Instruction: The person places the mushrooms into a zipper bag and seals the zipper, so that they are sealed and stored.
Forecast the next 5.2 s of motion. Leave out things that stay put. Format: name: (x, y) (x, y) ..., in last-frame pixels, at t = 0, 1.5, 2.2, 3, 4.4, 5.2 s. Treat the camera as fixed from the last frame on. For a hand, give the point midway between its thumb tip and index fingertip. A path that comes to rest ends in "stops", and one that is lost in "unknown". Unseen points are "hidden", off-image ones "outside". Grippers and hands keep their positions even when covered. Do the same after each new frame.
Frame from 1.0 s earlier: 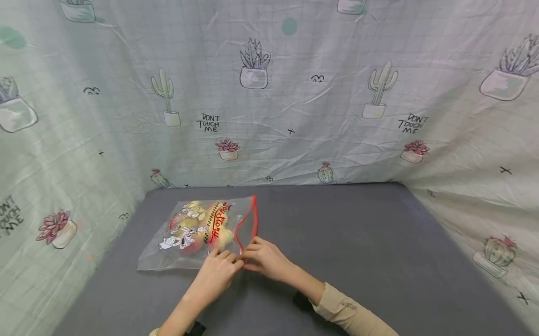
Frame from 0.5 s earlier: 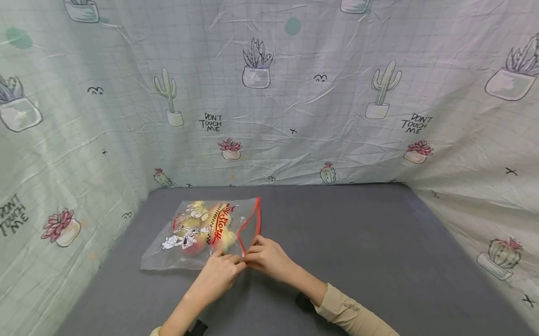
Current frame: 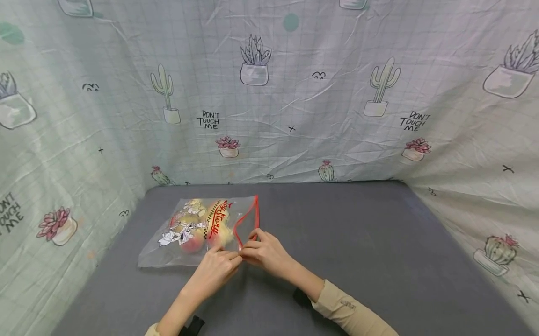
right hand: (238, 258) (242, 257) (243, 253) (243, 250) (241, 243) (243, 236)

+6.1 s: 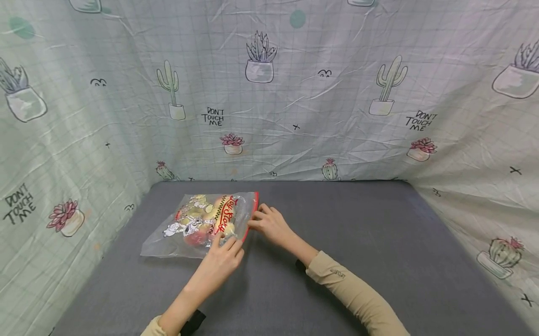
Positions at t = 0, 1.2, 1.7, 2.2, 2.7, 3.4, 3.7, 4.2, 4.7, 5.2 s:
right hand: (247, 228) (249, 220) (250, 217) (250, 214) (251, 211) (251, 206) (251, 202) (250, 200) (249, 198) (250, 196)

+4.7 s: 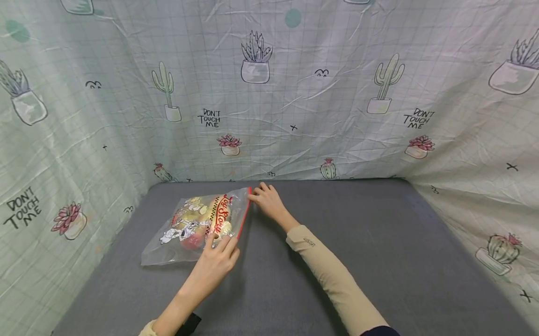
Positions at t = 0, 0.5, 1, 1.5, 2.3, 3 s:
left hand: (229, 253) (229, 256) (227, 261) (229, 261) (233, 254) (248, 243)
right hand: (247, 199) (248, 197) (250, 194) (249, 192) (254, 197) (269, 204)

